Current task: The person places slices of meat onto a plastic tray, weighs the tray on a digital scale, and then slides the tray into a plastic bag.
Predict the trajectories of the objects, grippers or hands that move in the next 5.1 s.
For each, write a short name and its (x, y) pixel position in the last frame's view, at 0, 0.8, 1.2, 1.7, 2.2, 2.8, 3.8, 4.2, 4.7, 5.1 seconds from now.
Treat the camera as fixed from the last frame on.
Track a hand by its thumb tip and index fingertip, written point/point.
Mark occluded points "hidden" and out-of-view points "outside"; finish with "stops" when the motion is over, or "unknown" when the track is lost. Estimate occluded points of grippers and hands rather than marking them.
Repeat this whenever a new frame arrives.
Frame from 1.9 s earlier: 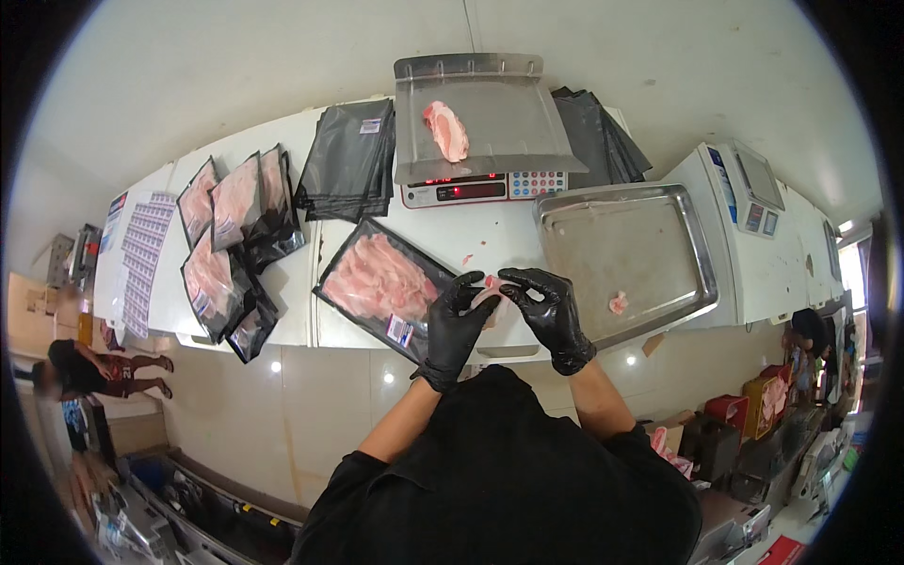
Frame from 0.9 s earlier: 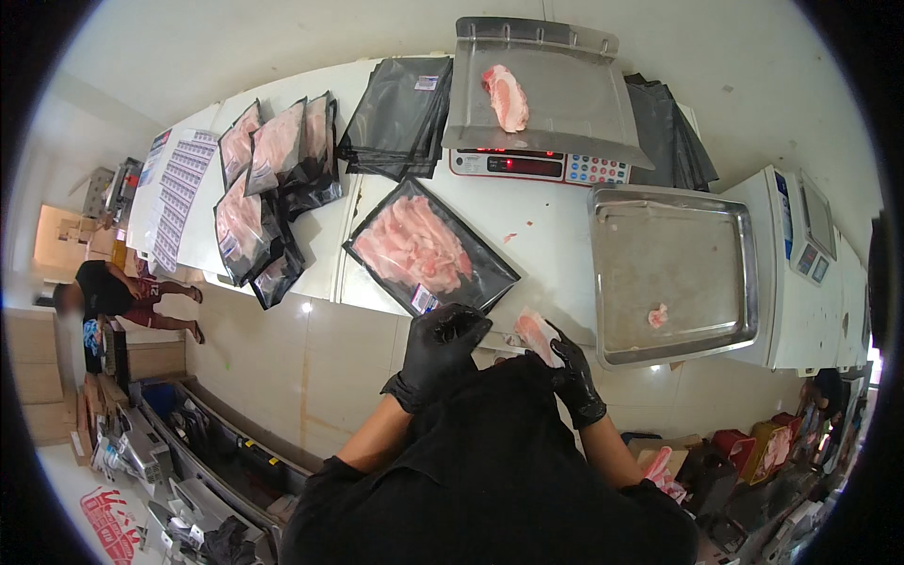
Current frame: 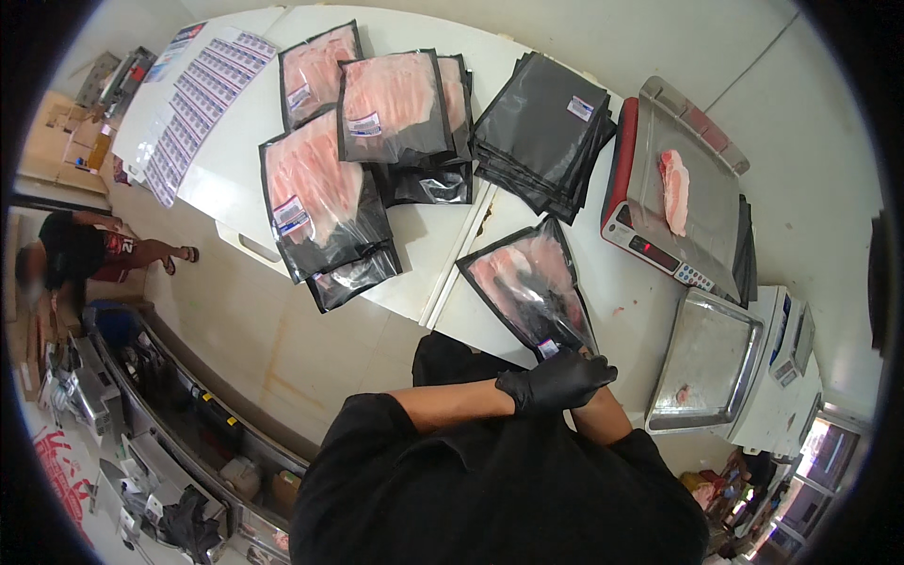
pink meat slice: (674, 192) (674, 192) (670, 193) (665, 192) (714, 263) (666, 402) (621, 395) (579, 398) (552, 301) (528, 264)
left hand: (600, 386)/(605, 378) (516, 286)/(517, 269) (489, 318)/(489, 302) (483, 307)/(482, 296) (535, 316)/(535, 304) (643, 410)/(651, 376) (614, 394)/(614, 382) (582, 385)/(578, 372) (584, 381)/(600, 366) (583, 388)/(595, 379)
right hand: (524, 299)/(527, 254) (681, 292)/(680, 288) (667, 175)/(677, 172) (652, 174)/(667, 172) (722, 251)/(717, 248) (674, 402)/(696, 383) (612, 406)/(613, 376) (586, 406)/(582, 379) (554, 321)/(559, 276) (525, 292)/(537, 247)

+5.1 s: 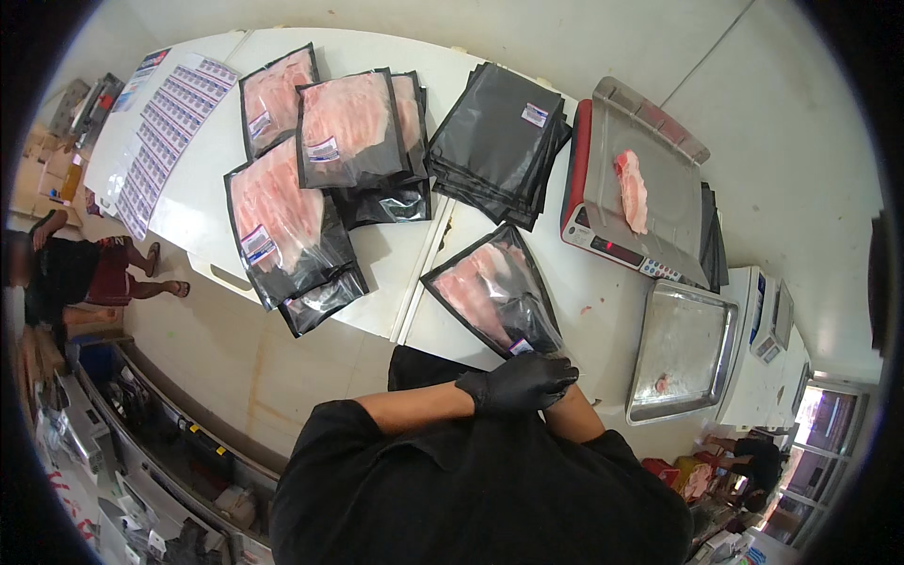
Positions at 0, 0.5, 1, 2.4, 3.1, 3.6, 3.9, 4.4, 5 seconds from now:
black-edged clear plastic bag with label: (494, 292) (514, 310) stops
pink meat slice: (631, 191) (631, 191) (631, 191) (626, 176) (624, 341) (624, 390) (636, 408) (622, 413) (624, 396)
left hand: (557, 388)/(569, 379) (478, 279)/(480, 263) (486, 301)/(484, 285) (441, 315)/(439, 310) (610, 361)/(606, 326) (615, 395)/(614, 366) (608, 402)/(609, 374) (602, 405)/(610, 379) (608, 390)/(608, 382)
right hand: (490, 301)/(498, 257) (531, 368)/(528, 338) (655, 223)/(662, 212) (623, 167)/(633, 166) (617, 336)/(625, 339) (639, 367)/(642, 363) (646, 405)/(666, 387) (625, 402)/(633, 384) (617, 395)/(617, 372)

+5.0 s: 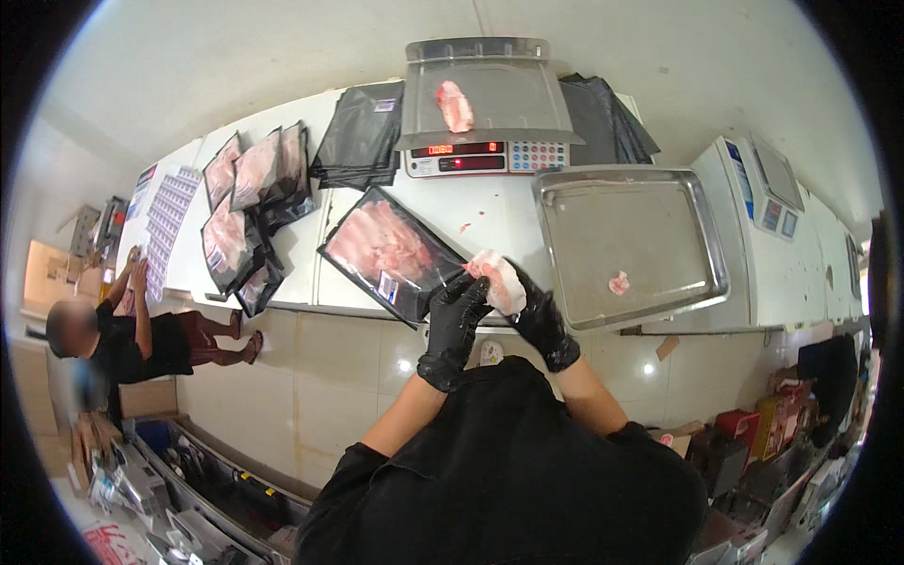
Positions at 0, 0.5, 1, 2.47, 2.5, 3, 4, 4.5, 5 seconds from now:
pink meat slice: (497, 280) (484, 287) (456, 295) (394, 245) (392, 244) (366, 221) (355, 209) hidden hidden
left hand: (487, 283)/(490, 278) (431, 281)/(430, 283) (440, 296)/(445, 285) (424, 306)/(434, 294) (423, 306)/(435, 295) (427, 309)/(443, 296) (427, 304)/(445, 297) (430, 306)/(429, 300) (375, 233)/(377, 221)
right hand: (505, 288)/(494, 263) (513, 290)/(488, 279) (462, 304)/(452, 299) (424, 275)/(432, 259) (421, 274)/(431, 257) (398, 237)/(395, 215) (382, 237)/(384, 212) (384, 252)/(384, 231) (389, 262)/(388, 242)

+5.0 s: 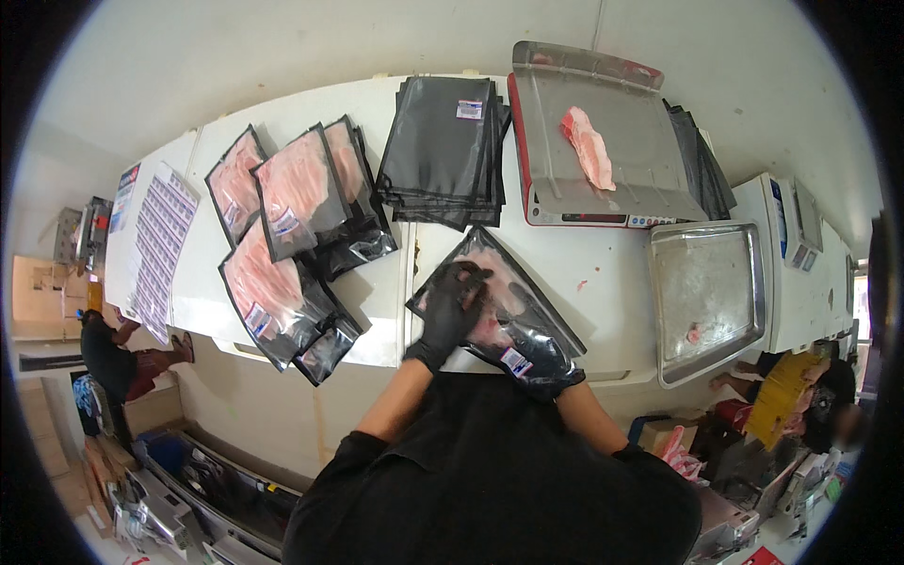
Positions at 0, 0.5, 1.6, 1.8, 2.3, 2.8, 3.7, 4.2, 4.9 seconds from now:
pink meat slice: (589, 148) (589, 148) (589, 148) (589, 148) (589, 148) (596, 147) (599, 149) (596, 151) (638, 171)
left hand: (487, 293)/(488, 278) (460, 265)/(466, 251) (440, 288)/(441, 272) (443, 289)/(442, 273) (456, 292)/(453, 279) (428, 298)/(427, 290) (433, 338)/(433, 329) (432, 335)/(431, 326) (440, 318)/(443, 310)
right hand: (510, 331)/(498, 301) (505, 312)/(496, 286) (505, 323)/(499, 306) (507, 324)/(500, 306) (596, 348)/(590, 339) (598, 138)/(608, 122) (587, 137)/(598, 127) (577, 140)/(591, 131) (654, 156)/(650, 154)

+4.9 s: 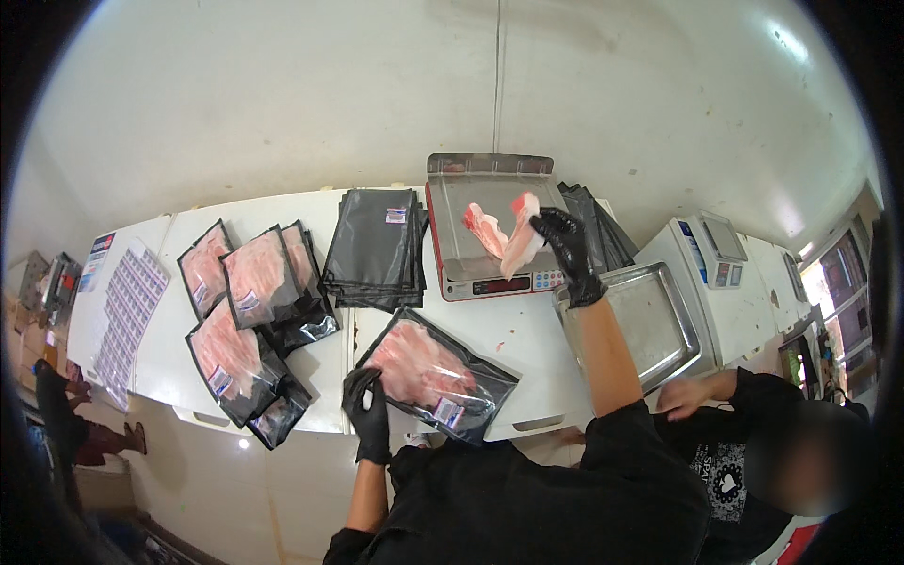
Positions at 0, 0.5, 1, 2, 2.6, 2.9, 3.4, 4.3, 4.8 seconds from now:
pink meat slice: (521, 236) (502, 342) (516, 374) (525, 418) (423, 405) (424, 405) (422, 404) hidden hidden
left hand: (378, 381)/(380, 373) (503, 355)/(489, 334) (518, 374)/(510, 360) (483, 420)/(476, 413) (485, 434)/(482, 425) (416, 396)/(406, 388) (410, 392)/(403, 386) (395, 394)/(393, 388) (399, 394)/(398, 387)
right hand: (535, 223)/(534, 223) (529, 329)/(533, 296) (523, 365)/(515, 352) (525, 417)/(517, 401) (446, 388)/(428, 382) (447, 413)/(435, 402) (475, 402)/(460, 392) (493, 231)/(500, 217) (486, 225)/(498, 224)

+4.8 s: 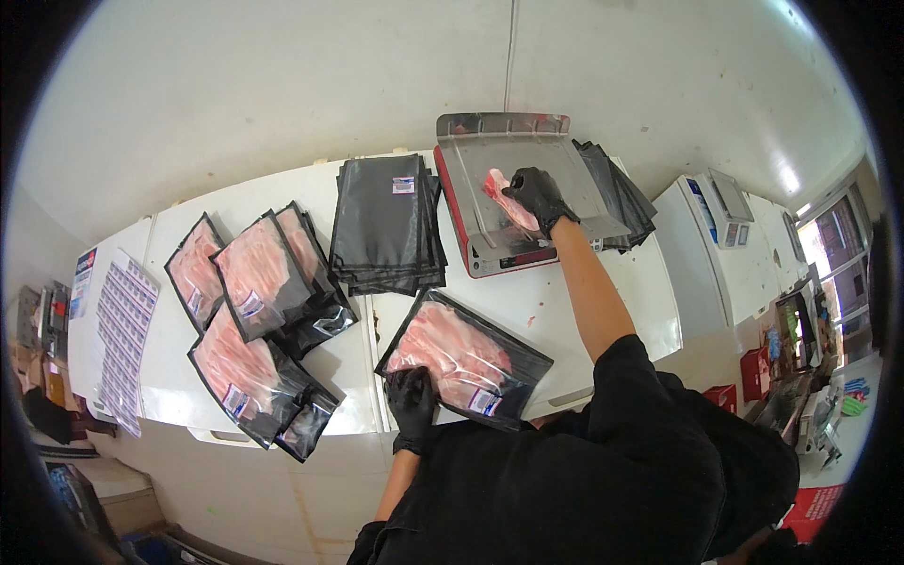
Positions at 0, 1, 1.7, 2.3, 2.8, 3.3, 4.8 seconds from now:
pink meat slice: (510, 202) (518, 200) (557, 294) (569, 340) (578, 354) (560, 347) (450, 382)
left hand: (427, 381)/(425, 374) (431, 378)/(429, 370) (488, 345)/(480, 324) (566, 348)/(556, 325) (576, 357)/(566, 337) (554, 364)/(549, 355) (543, 414)/(544, 403)
right hand: (506, 190)/(517, 189) (514, 188)/(517, 184) (570, 304)/(566, 275) (581, 334)/(576, 309) (588, 337)/(584, 307) (569, 363)/(568, 345) (488, 385)/(474, 374)

